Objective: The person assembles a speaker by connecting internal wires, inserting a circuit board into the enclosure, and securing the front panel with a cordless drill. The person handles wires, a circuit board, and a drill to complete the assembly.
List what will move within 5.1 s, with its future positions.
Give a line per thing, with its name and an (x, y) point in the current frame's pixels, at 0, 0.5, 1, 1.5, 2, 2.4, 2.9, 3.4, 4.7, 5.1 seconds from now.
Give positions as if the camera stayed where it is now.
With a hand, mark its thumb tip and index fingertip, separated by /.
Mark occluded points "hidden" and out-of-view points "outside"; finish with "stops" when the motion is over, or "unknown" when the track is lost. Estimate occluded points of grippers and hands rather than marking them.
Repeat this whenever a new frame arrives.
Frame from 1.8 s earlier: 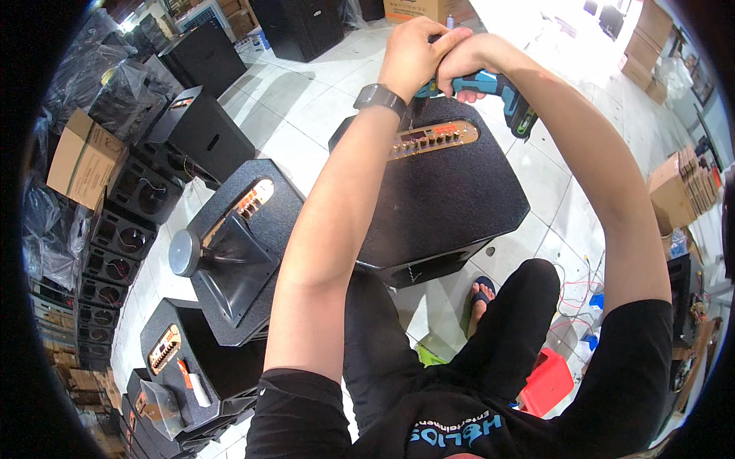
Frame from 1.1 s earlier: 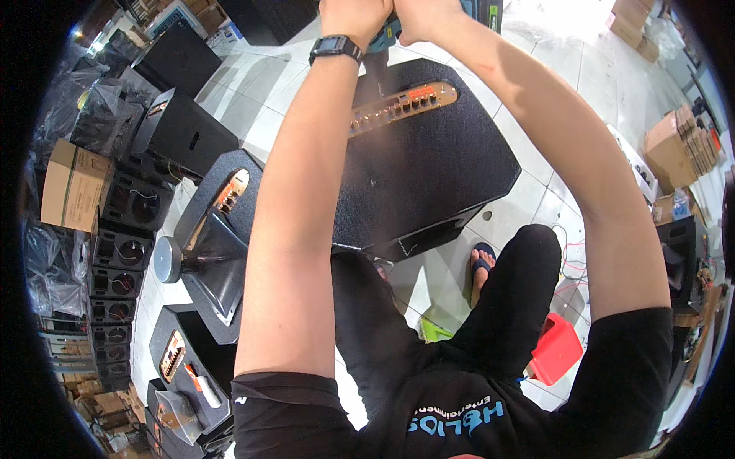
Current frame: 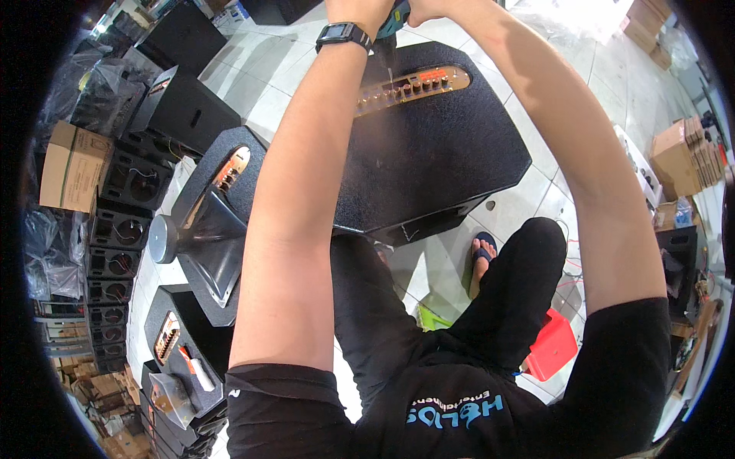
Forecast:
teal cordless drill: (393, 20) outside (568, 209) (564, 219) (508, 31) (441, 14) (434, 11) (432, 26) (415, 32) (418, 32)
left hand: outside (381, 160)/(372, 138) (382, 192)/(389, 175) (395, 220)/(409, 205) (405, 106)/(403, 96) (394, 90)/(394, 82) outside outside outside outside
right hand: (418, 21)/outside outside (541, 234)/(564, 213) (529, 248)/(561, 213) (523, 73)/(549, 51) (466, 43)/(483, 17) (465, 37)/(474, 12) (456, 44)/(459, 15) (443, 40)/(443, 15) (443, 39)/(448, 15)

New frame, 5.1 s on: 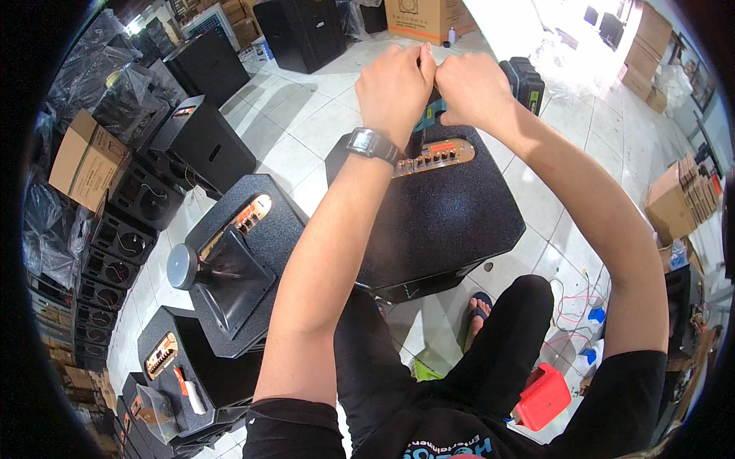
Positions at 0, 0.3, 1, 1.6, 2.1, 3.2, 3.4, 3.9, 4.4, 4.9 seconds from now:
teal cordless drill: (432, 109) (431, 107) (516, 74) (572, 59) (632, 216) (564, 272) (575, 271) (588, 216) (550, 272) (540, 304)
left hand: (427, 50)/(416, 57) (429, 45)/(414, 58) (420, 78)/(416, 81) (305, 364)/(293, 364) (284, 327)/(281, 327) (287, 321)/(278, 322) (290, 315)/(274, 318) (188, 412)/(180, 413) (157, 381)/(152, 382) (159, 387)/(153, 386)
right hand: (453, 115)/(459, 92) (450, 110)/(452, 88) (441, 96)/(442, 79) (584, 88)/(573, 66) (621, 231)/(650, 205) (550, 287)/(582, 254) (552, 285)/(583, 261) (570, 243)/(577, 230) (535, 303)/(546, 282) (511, 331)/(529, 314)

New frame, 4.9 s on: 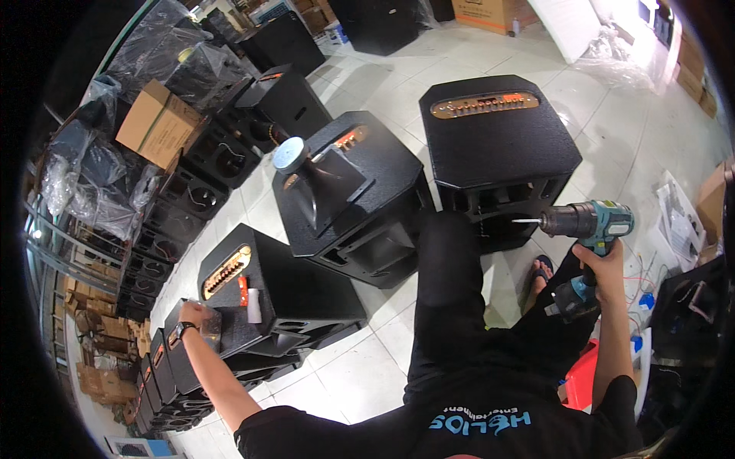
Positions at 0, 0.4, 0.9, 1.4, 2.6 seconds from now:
teal cordless drill: (597, 225) (599, 222) (542, 216) (466, 221) (571, 300)
left hand: (209, 316)/(202, 315) (204, 301)/(202, 309) (327, 307)/(333, 298) (359, 336)/(363, 321) (461, 269)/(468, 252)
right hand: (574, 249)/(588, 238) (582, 247)/(597, 235) (533, 238)/(541, 227) (456, 257)/(473, 248) (544, 324)/(565, 318)

